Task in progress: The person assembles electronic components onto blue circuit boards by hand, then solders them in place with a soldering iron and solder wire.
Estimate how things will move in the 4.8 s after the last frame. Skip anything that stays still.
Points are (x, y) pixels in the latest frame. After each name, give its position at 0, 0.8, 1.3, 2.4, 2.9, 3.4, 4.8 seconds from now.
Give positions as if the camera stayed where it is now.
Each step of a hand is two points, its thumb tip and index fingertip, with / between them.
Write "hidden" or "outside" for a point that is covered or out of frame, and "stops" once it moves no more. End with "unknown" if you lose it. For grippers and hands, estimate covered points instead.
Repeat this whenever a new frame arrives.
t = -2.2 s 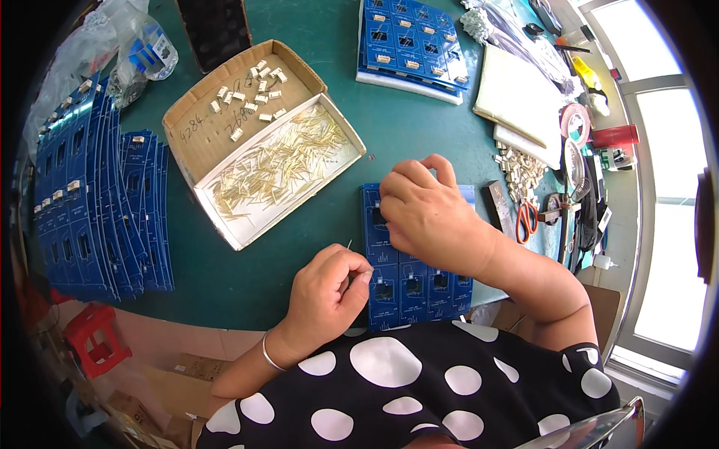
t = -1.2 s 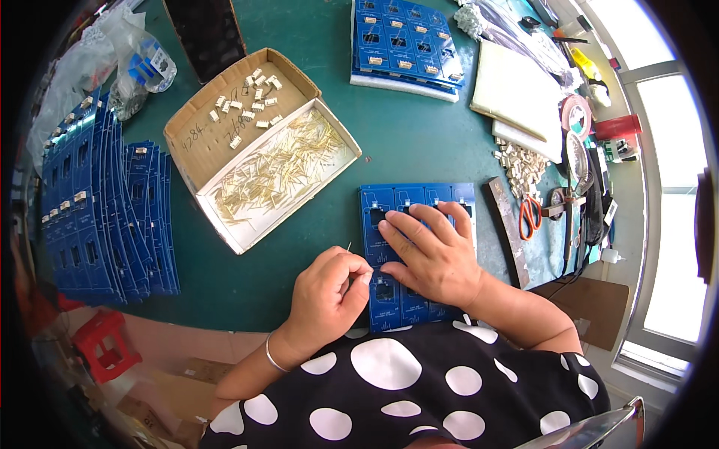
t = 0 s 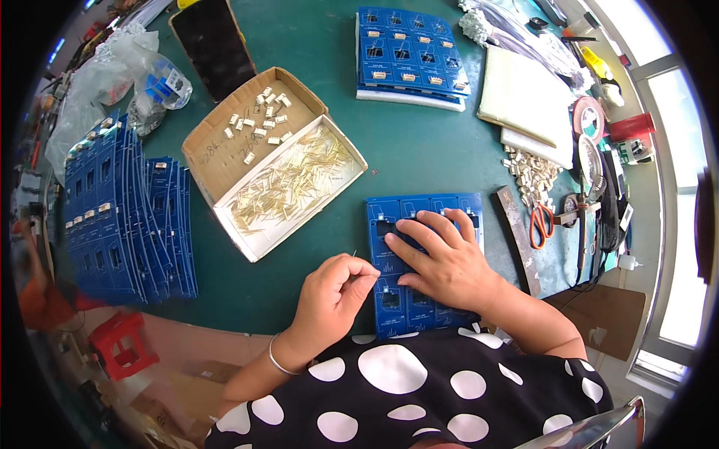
thin gold metal pin: (355, 253) (410, 277) (461, 229) hidden hidden hidden hidden
small bunch of gold pins: hidden hidden hidden (297, 176) (293, 177) (372, 259) (378, 257)
left hand: (372, 276)/(368, 275) (351, 253)/(353, 252) (290, 167)/(282, 162) (286, 180)/(289, 169) (286, 182)/(290, 174) (366, 259)/(370, 222) (381, 262)/(388, 249)
right hand: (402, 278)/(393, 235) (414, 276)/(420, 272) (464, 231)/(469, 230) (426, 239)/(424, 233) (429, 247)/(422, 231) (422, 257)/(415, 250) (424, 229)/(428, 224)

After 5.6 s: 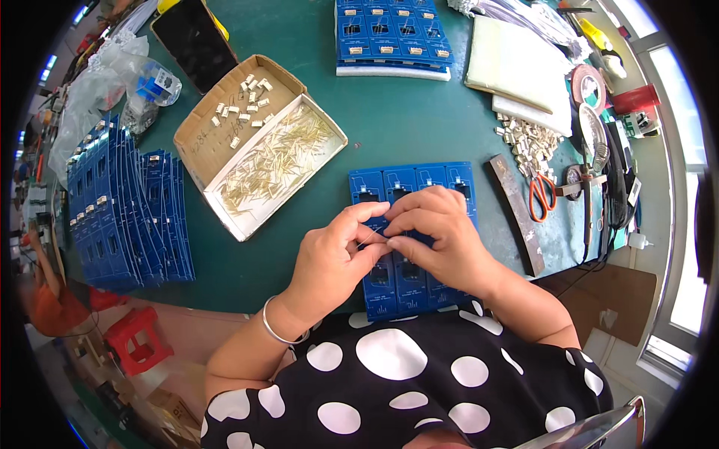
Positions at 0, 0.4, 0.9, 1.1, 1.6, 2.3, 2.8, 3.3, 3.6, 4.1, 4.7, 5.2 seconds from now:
small bunch of gold pins: (382, 241) (390, 243) (391, 236) (386, 238) (384, 236) (383, 236) (383, 236) (394, 240) (400, 244) (380, 232) (385, 231) (401, 232)
thin gold metal pin: hidden (395, 234) (409, 226) (451, 191) hidden hidden hidden hidden hidden hidden hidden hidden
left hand: (382, 247)/(381, 205) (388, 249)/(392, 209) (391, 248)/(397, 211) (382, 243)/(389, 229) (380, 241)/(384, 231) (378, 241)/(382, 231) (382, 241)/(382, 215) (391, 245)/(392, 214) (395, 251)/(405, 223) (378, 232)/(377, 226) (376, 229)/(374, 226) (396, 231)/(390, 229)
right hand: (398, 239)/(398, 229) (400, 242)/(403, 235) (417, 221)/(421, 218) (452, 192)/(453, 192) (447, 205)/(431, 184) (443, 215)/(428, 195) (446, 214)/(439, 201) (430, 235)/(427, 219) (405, 247)/(410, 239) (444, 204)/(449, 199) (445, 213)/(445, 204) (413, 246)/(418, 231)

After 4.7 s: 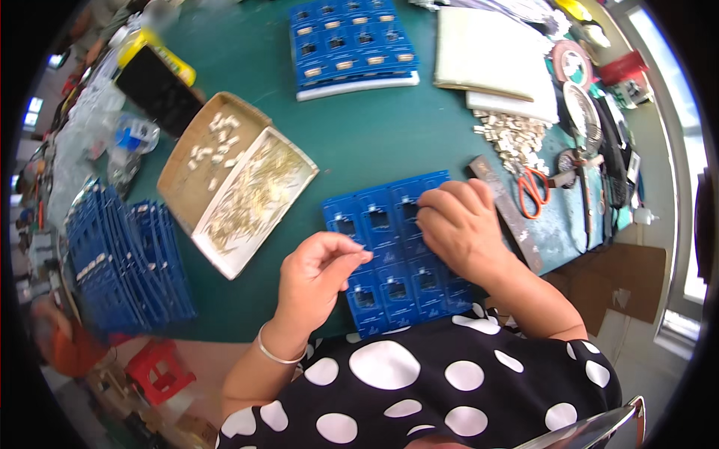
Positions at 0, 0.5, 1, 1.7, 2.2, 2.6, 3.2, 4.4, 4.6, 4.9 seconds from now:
small bunch of gold pins: (366, 254) (381, 254) (399, 268) (389, 268) (390, 270) (392, 263) (411, 273) hidden hidden hidden
thin gold metal pin: hidden hidden (404, 265) (460, 210) (443, 210) hidden hidden hidden hidden hidden
left hand: (357, 254)/(355, 250) (375, 255)/(369, 252) (394, 272)/(386, 267) (388, 271)/(382, 266) (389, 274)/(381, 269) (389, 267)/(383, 266) (398, 278)/(400, 281) (256, 170)/(253, 166) (245, 177)/(243, 175) (251, 186)/(254, 180)
right hand: (429, 226)/(427, 217) (397, 266)/(398, 251) (404, 269)/(407, 263) (464, 207)/(466, 206) (449, 210)/(452, 208) (449, 217)/(450, 207) (413, 273)/(414, 266) (459, 205)/(444, 181) (459, 206)/(444, 182) (456, 208)/(439, 189)

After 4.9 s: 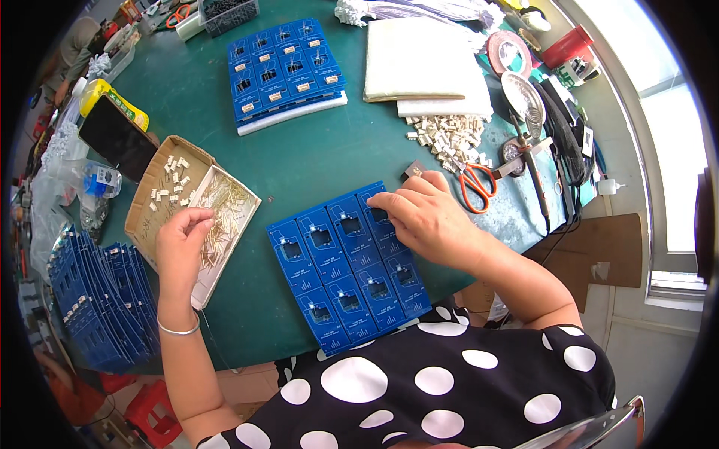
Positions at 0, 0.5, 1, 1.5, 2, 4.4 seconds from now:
small bunch of gold pins: (212, 218) (211, 227) (218, 231) (248, 236) (314, 271) hidden
left hand: (206, 223)/(208, 216) (209, 228)/(210, 216) (209, 228)/(212, 215) (245, 242)/(235, 214) (312, 278)/(297, 237) unknown
right hand: (398, 216)/(375, 201) (400, 210)/(379, 196) (400, 220)/(377, 208) (406, 238)/(398, 218) (325, 271)/(321, 264) (391, 205)/(394, 199)

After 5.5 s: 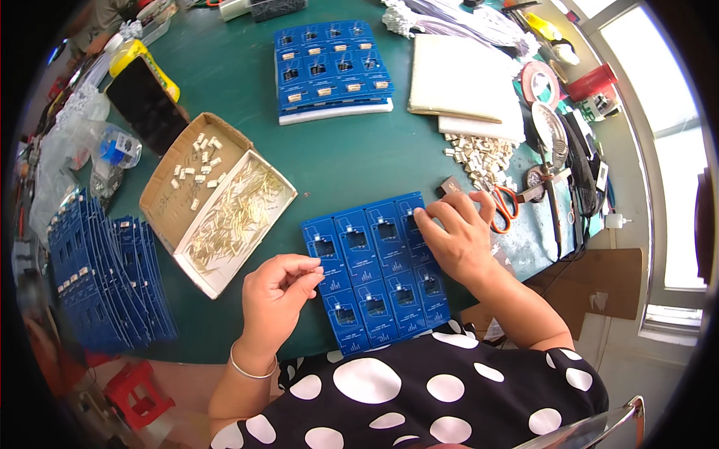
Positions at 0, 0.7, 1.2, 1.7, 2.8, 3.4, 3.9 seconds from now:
small bunch of gold pins: (320, 272) (326, 281) (349, 305) (351, 311) (342, 318) stops
left hand: (316, 273)/(314, 262) (317, 286)/(316, 273) (344, 306)/(339, 289) (351, 315)/(345, 296) (339, 321)/(328, 299) (344, 324)/(334, 303) (338, 320)/(325, 305)
right hand: (429, 222)/(422, 214) (419, 239)/(419, 211) (401, 255)/(399, 246) (361, 310)/(363, 308) (362, 302)/(356, 298) (357, 319)/(353, 317) (368, 295)/(365, 293)

